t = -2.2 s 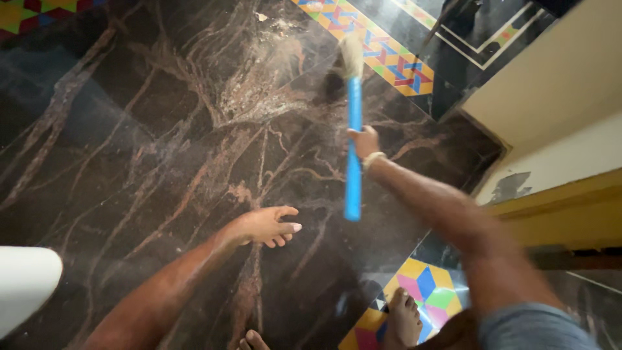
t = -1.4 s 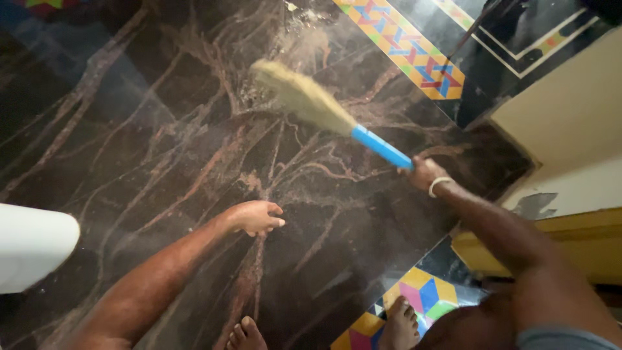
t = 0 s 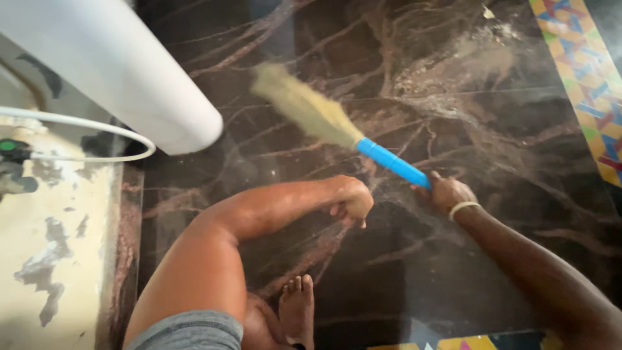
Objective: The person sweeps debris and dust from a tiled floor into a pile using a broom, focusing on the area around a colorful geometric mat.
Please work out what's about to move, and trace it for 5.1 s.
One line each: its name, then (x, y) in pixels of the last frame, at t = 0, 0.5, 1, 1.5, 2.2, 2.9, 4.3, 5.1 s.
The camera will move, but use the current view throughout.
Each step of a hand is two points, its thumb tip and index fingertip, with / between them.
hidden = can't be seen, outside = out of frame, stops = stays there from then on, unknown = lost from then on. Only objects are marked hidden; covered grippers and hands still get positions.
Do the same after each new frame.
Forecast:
grass broom with blue handle: (367, 148) (349, 86) (327, 46) (302, 44) (304, 65) (326, 76) (266, 60) (303, 32)
left hand: (354, 227)/(355, 228) (398, 183)/(385, 184) (412, 97)/(403, 100) (332, 141)/(326, 138) (316, 178)/(292, 136) (307, 152)/(290, 127) (309, 144)/(283, 107) (315, 144)/(288, 107)
right hand: (414, 189)/(430, 183) (398, 128)/(411, 123) (383, 67)/(389, 63) (353, 64)/(363, 63) (354, 82)/(361, 78) (381, 96)/(385, 91) (301, 83)/(300, 85) (337, 67)/(340, 52)

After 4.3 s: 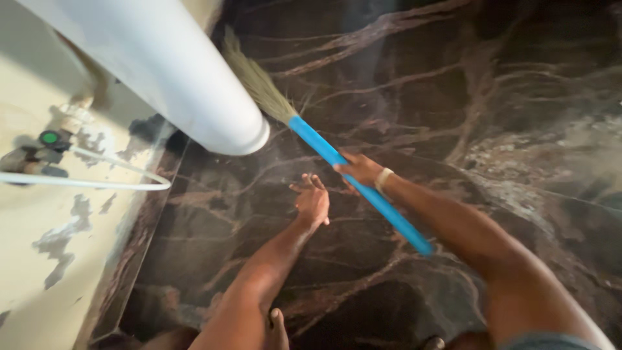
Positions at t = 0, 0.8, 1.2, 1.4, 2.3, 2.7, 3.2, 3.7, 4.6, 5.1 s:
grass broom with blue handle: (305, 132) (353, 118) (456, 124) (465, 132) (447, 191) (559, 194) (535, 287) (568, 244) (395, 214) (570, 170)
left hand: (325, 223)/(312, 174) (332, 225)/(317, 176) (332, 226)/(318, 179) (331, 226)/(317, 179) (330, 221)/(325, 203) (335, 220)/(327, 200) (380, 234)/(372, 208) (408, 266)/(405, 238) (392, 269)/(378, 259) (387, 269)/(380, 255)
right hand: (334, 168)/(333, 166) (378, 167)/(389, 148) (453, 167)/(463, 163) (453, 192)/(467, 181) (472, 259)/(485, 240) (567, 267)/(585, 261) outside/(606, 347) (613, 327)/outside (455, 268)/(475, 269) (587, 253)/(608, 258)

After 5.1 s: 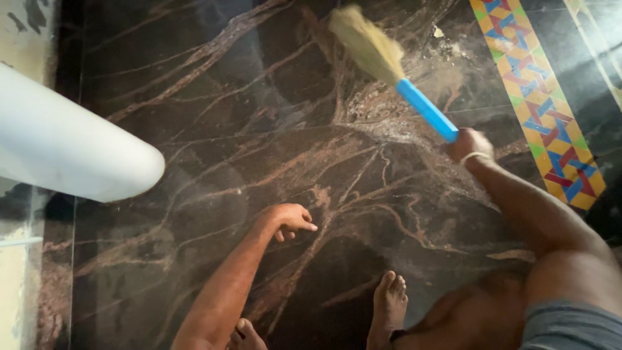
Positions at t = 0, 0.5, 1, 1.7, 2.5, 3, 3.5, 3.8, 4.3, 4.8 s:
grass broom with blue handle: (409, 92) (240, 132) (222, 101) (117, 45) (117, 28) (125, 14) (130, 9) (103, 4) (116, 1) (108, 2)
left hand: (315, 229)/(309, 222) (317, 212)/(323, 199) (292, 186)/(294, 189) (183, 95)/(170, 97) (201, 101)/(175, 96) (206, 88)/(176, 83) (204, 90)/(177, 83) (190, 107)/(159, 95) (194, 120)/(165, 102) (197, 126)/(166, 112)
right hand: (446, 146)/(459, 143) (283, 163)/(280, 142) (251, 149)/(259, 145) (276, 138)/(281, 124) (276, 143)/(276, 125) (275, 142)/(275, 124) stops

